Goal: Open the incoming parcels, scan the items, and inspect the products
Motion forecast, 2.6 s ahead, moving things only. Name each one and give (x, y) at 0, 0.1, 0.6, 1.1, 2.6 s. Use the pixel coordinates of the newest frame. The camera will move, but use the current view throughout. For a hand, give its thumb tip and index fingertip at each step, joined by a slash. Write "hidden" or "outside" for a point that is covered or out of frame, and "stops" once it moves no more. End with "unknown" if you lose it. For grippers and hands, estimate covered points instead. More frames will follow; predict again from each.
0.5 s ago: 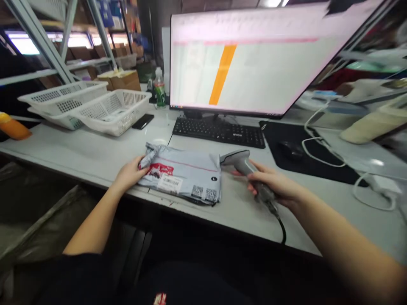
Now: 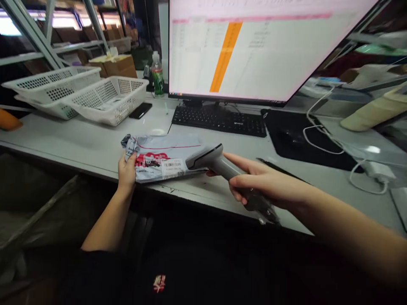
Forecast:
gray plastic mailer bag with red print: (163, 157) (161, 160) (165, 162) hidden (173, 153)
gray barcode scanner: (230, 172) (227, 175) (232, 166) (257, 165) (257, 165)
black utility knife: (280, 169) (280, 169) (280, 169) hidden (295, 172)
right hand: (227, 186)/(211, 156) (225, 189)/(209, 157) (230, 179)/(219, 149) (249, 143)/(244, 141) (290, 176)/(286, 168)

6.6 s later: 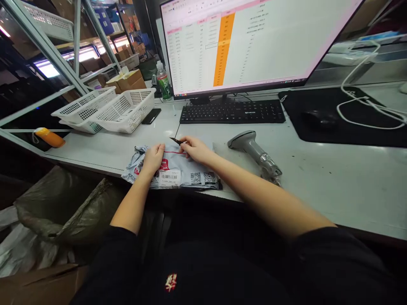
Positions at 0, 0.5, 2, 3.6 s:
gray plastic mailer bag with red print: (173, 167) (169, 165) (184, 175) (167, 172)
black utility knife: (179, 142) (197, 140) (214, 138) (214, 138)
left hand: (166, 145)/(164, 155) (165, 143)/(160, 154) (145, 153)/(146, 152) unknown
right hand: (181, 145)/(179, 144) (175, 150)/(175, 153) (187, 184)/(200, 185) (196, 197)/(202, 204)

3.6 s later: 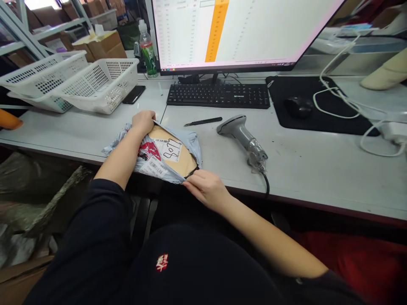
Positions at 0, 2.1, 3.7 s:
gray plastic mailer bag with red print: (153, 158) hidden (126, 135)
yellow padded envelope: (172, 151) (221, 123) (288, 49)
right hand: (184, 182)/(189, 188) (239, 121)/(247, 115) (355, 35)/(326, 53)

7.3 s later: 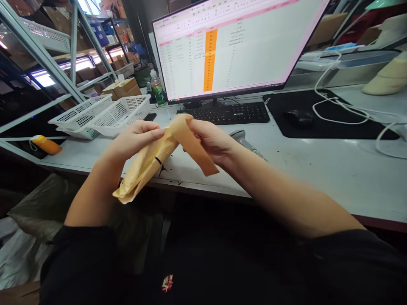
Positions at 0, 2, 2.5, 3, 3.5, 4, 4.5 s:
yellow padded envelope: (153, 158) hidden (123, 147) (130, 151) (139, 156) stops
flat beige and white Sbeauty product pack: hidden hidden (201, 137) (198, 147) (175, 165) (178, 167) (178, 167)
left hand: (168, 133)/(156, 144) (126, 142)/(130, 145) (104, 146)/(103, 153) unknown

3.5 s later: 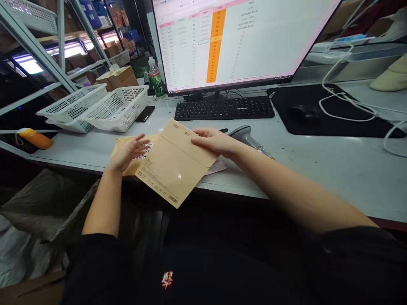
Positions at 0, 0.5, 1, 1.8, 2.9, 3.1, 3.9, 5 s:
gray barcode scanner: (249, 141) (249, 141) (249, 141) (248, 147) (247, 157) stops
flat beige and white Sbeauty product pack: (177, 162) (180, 164) (179, 164) (151, 144) (127, 161) (123, 164) (145, 142) (163, 153)
left hand: (141, 142)/(144, 139) (163, 155)/(166, 153) (162, 157)/(164, 154) (136, 150)/(137, 146) unknown
right hand: (188, 140)/(183, 138) (190, 148)/(184, 133) (192, 146)/(181, 134) (232, 143)/(245, 124) (213, 142)/(211, 121) (179, 159)/(172, 134) (158, 126)/(162, 127) (255, 115)/(252, 95)

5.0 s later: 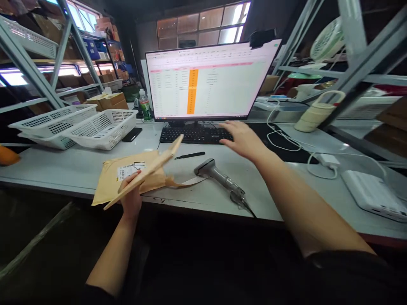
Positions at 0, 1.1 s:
flat beige and white Sbeauty product pack: (146, 171) (110, 164)
left hand: (140, 177)/(135, 174) (121, 172)/(122, 169)
right hand: (221, 142)/(218, 127) (254, 142)/(256, 137)

